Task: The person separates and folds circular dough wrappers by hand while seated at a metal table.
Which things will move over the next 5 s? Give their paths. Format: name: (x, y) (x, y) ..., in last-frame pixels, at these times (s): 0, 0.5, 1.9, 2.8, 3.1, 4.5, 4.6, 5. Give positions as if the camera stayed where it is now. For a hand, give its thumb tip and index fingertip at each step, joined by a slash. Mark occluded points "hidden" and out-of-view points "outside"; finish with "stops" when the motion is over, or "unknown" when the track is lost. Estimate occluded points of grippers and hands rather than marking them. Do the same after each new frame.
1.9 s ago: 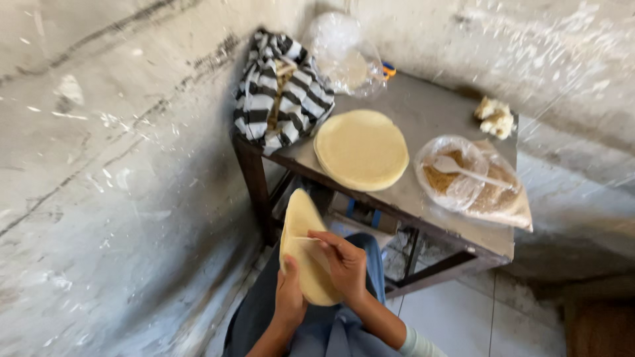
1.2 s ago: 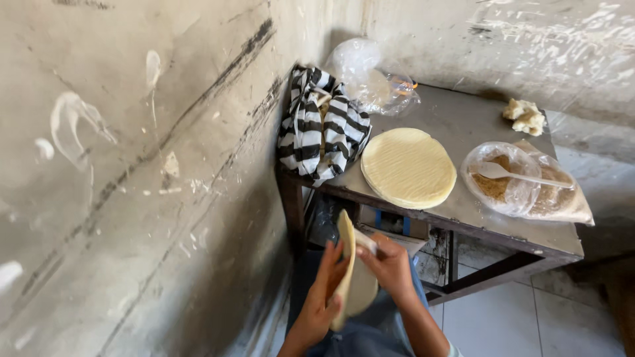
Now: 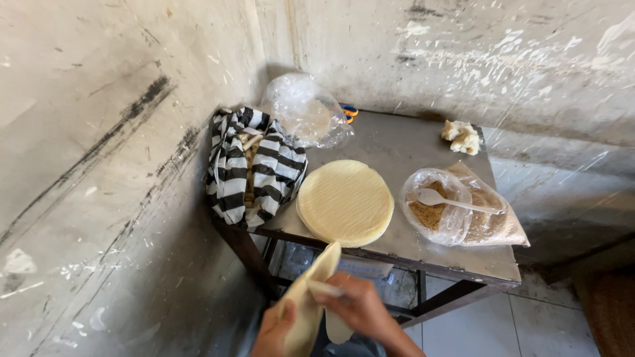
small stack of round dough wrappers: (308, 296) (305, 283) (227, 299) (238, 304) (247, 307) (282, 282) (274, 285) (276, 286)
thin round dough wrapper: (335, 305) (345, 264) (374, 109) (315, 190) (315, 199) stops
left hand: (291, 297)/(302, 280) (289, 293)/(305, 279) (167, 303)/(200, 274) (185, 306)/(220, 285) (191, 309)/(226, 291) (262, 302)/(271, 260) (266, 318)/(268, 270) (263, 317)/(269, 271)
right hand: (323, 302)/(327, 298) (376, 259)/(351, 246) (391, 112)/(380, 105) (317, 236)/(301, 214) (314, 197)/(314, 166) (281, 331)/(287, 317) (284, 343)/(293, 324) (289, 335)/(293, 327)

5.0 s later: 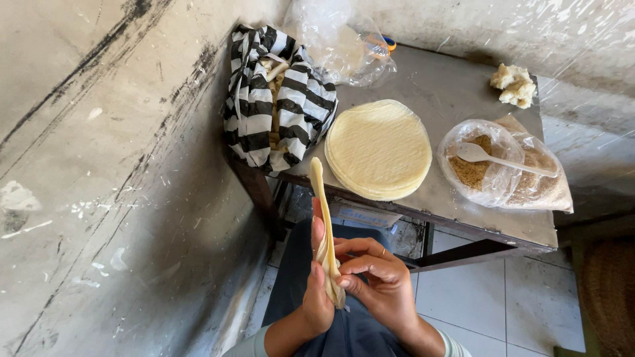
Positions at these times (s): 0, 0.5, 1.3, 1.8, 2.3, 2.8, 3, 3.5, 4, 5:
small stack of round dough wrappers: (326, 233) (323, 234) (317, 223) (356, 246) (304, 250) (342, 269) (322, 247) (303, 260) (331, 250) (264, 266)
thin round dough wrapper: hidden hidden (350, 261) (373, 242) (338, 239) (368, 235) (326, 274) (331, 254) (319, 276) (433, 229)
left hand: (313, 260)/(318, 217) (310, 258)/(315, 212) (333, 275)/(340, 230) (334, 314)/(355, 268) (273, 256)/(297, 245) (305, 332)/(343, 276) (291, 273)/(317, 252) (276, 282)/(295, 261) (281, 262)/(303, 251) (200, 260)/(237, 241)
right hand: (338, 281)/(341, 275) (333, 277)/(337, 269) (340, 263)/(340, 234) (360, 244)/(362, 226) (359, 239)/(358, 237) (352, 248)/(353, 228) (320, 273)/(311, 260) (365, 266)/(354, 241) (307, 276)/(307, 266) (474, 196)/(453, 198)

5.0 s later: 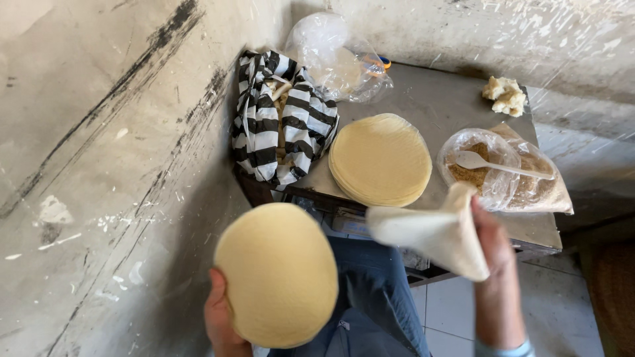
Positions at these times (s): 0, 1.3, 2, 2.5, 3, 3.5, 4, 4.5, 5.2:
small stack of round dough wrappers: (276, 276) (296, 277) (328, 243) (327, 239) (339, 243) (334, 244) (310, 250) (340, 260) (336, 248)
thin round dough wrapper: (437, 233) (381, 157) stops
left hand: (215, 271)/(249, 252) (250, 271)/(281, 258) (285, 257)/(308, 216) (292, 270)/(307, 221) (334, 275)/(319, 224) (329, 260)/(321, 221) (289, 260)/(298, 223) (319, 281)/(318, 232) (312, 279)/(327, 263)
right hand: (473, 200)/(454, 203) (361, 196)/(363, 173) (328, 283)/(331, 273) (330, 300)/(335, 286) (340, 276)/(340, 273) (336, 270)/(335, 268) (358, 246)/(349, 248) (334, 244)/(331, 241) (367, 253)/(356, 225)

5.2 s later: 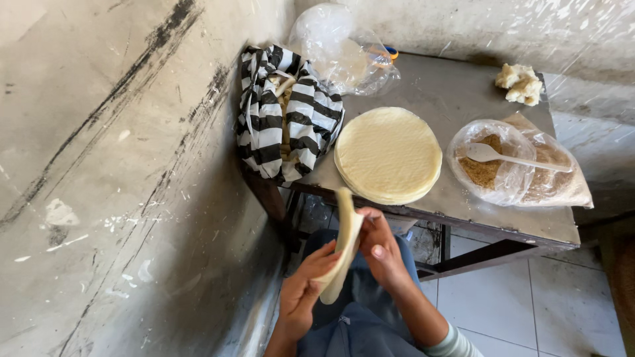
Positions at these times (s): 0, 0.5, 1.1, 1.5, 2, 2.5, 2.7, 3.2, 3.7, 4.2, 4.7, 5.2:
small stack of round dough wrappers: (342, 243) (325, 242) (343, 240) (331, 254) (336, 247) (318, 255) (319, 260) (328, 252) (306, 262) (272, 258) (292, 254) (296, 257)
thin round dough wrapper: (352, 241) (325, 268) (361, 249) (329, 282) (353, 251) (322, 275) (338, 259) (337, 255) (318, 248) (450, 185) (398, 138) (390, 149)
left hand: (317, 274)/(333, 258) (302, 257)/(320, 249) (317, 285)/(331, 279) (316, 260)/(315, 235) (307, 283)/(323, 272) (306, 266)/(315, 251) (305, 275)/(311, 253) (296, 292)/(316, 269) (291, 261)/(307, 257) (231, 262)/(253, 247) (252, 256)/(274, 242) (255, 260)/(278, 247)
right hand: (373, 248)/(363, 220) (324, 258)/(321, 250) (361, 265)/(361, 230) (327, 269)/(328, 262) (356, 268)/(355, 240) (321, 274)/(314, 262) (337, 255)/(336, 252) (350, 261)/(348, 230) (325, 257)/(317, 246) (490, 147)/(477, 141) (394, 168)/(373, 148) (380, 188)/(369, 166)

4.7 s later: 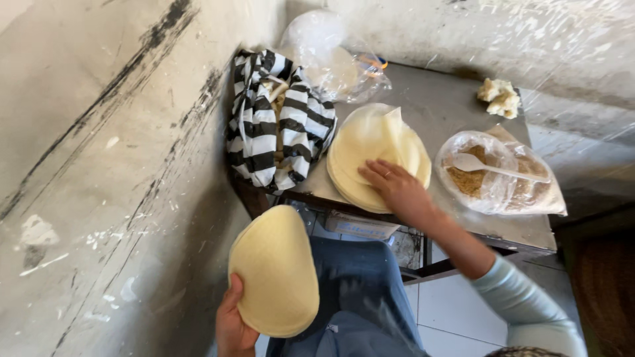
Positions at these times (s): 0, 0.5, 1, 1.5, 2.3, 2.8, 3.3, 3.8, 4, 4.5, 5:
small stack of round dough wrappers: (275, 272) (279, 276) (283, 278) (290, 279) (309, 256) (300, 263) (292, 257) (326, 262) (335, 282) (292, 275) (327, 286)
thin round dough wrapper: (382, 154) (374, 165) stops
thin round dough wrapper: hidden hidden hidden hidden hidden hidden (311, 267) (350, 248) (344, 284) (331, 259) (340, 270)
left hand: (233, 276)/(255, 260) (236, 280)/(260, 265) (241, 284)/(264, 268) (249, 285)/(273, 271) (275, 281)/(291, 243) (282, 296)/(282, 245) (260, 278)/(293, 255) (289, 291)/(321, 273) (298, 296)/(318, 265) (271, 281)/(290, 268) (300, 316)/(310, 268)
right hand: (378, 183)/(357, 163) (364, 203)/(354, 181) (376, 180)/(380, 154) (352, 182)/(354, 153) (305, 315)/(311, 297) (314, 307)/(321, 296) (328, 269)/(327, 270) (362, 244)/(335, 234) (321, 253)/(318, 249) (353, 247)/(353, 248) (331, 258)/(329, 254)

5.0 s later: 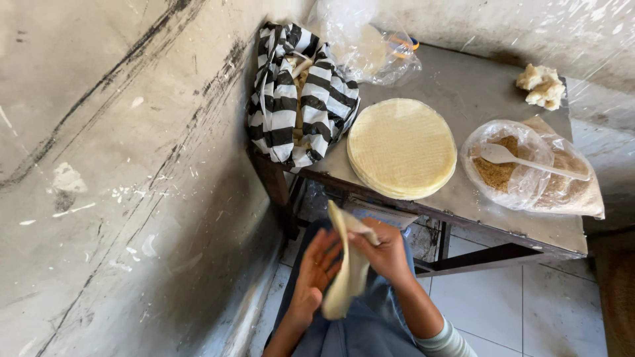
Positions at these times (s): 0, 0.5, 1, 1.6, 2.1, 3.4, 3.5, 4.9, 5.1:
small stack of round dough wrappers: (342, 263) (308, 254) (271, 248) (285, 254) (300, 252) (336, 241) (328, 241) (293, 251) (281, 253)
thin round dough wrapper: (357, 248) (358, 234) (485, 165) (400, 137) (400, 148) (400, 148) (400, 148) (400, 148) hidden
thin round dough wrapper: hidden hidden hidden hidden hidden (340, 248) (340, 261) (442, 104) (404, 145)
left hand: (314, 286)/(328, 242) (278, 252)/(301, 241) (223, 251)/(244, 233) (241, 255)/(264, 241) (258, 253)/(283, 239) (315, 244)/(328, 236) (309, 243)/(329, 236) (243, 249)/(266, 234) (242, 245)/(266, 231)
right hand: (349, 236)/(347, 231) (382, 223)/(376, 221) (529, 139)/(528, 127) (398, 175)/(385, 155) (371, 207)/(372, 179) (339, 245)/(340, 242) (347, 242)/(346, 240) (432, 137)/(406, 122) (401, 183)/(382, 160)

